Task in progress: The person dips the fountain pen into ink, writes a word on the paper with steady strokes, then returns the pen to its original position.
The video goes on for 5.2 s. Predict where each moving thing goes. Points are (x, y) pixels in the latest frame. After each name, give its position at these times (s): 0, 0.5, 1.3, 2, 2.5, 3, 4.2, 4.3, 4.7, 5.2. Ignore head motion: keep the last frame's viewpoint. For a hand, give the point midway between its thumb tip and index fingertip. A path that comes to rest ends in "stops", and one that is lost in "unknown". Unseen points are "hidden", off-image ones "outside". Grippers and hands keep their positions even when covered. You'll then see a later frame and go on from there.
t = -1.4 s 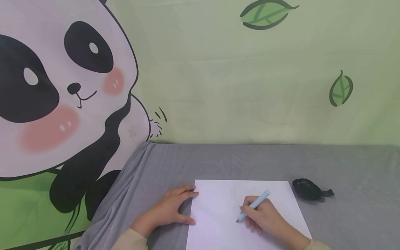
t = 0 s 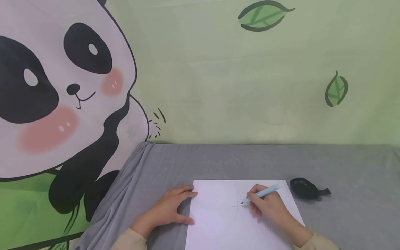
light blue fountain pen: (260, 194) (257, 196) (256, 197) (258, 198) (261, 199) (263, 200) (270, 203) (271, 203) (273, 203) (274, 204)
right hand: (241, 191) (239, 193) (238, 195) (241, 195) (243, 197) (245, 197) (251, 200) stops

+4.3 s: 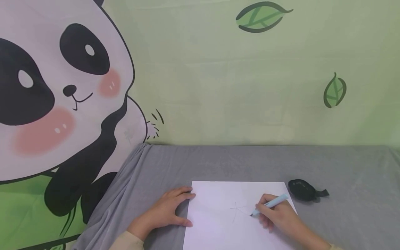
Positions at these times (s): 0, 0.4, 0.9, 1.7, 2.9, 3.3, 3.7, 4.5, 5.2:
light blue fountain pen: (269, 205) (271, 205) (273, 205) (275, 205) (282, 200) (290, 194) (301, 187) (322, 187) (334, 188)
right hand: (250, 201) (251, 202) (252, 202) (255, 203) (258, 193) (266, 187) (277, 180) (302, 176) (314, 177)

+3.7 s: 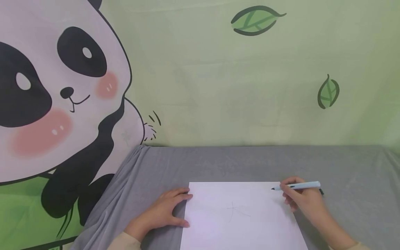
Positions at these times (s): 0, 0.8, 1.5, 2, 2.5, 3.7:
light blue fountain pen: (296, 186) (316, 186) (328, 187) (332, 194) (331, 198) hidden
right hand: (273, 180) (297, 175) (309, 177) (316, 183) (316, 188) unknown

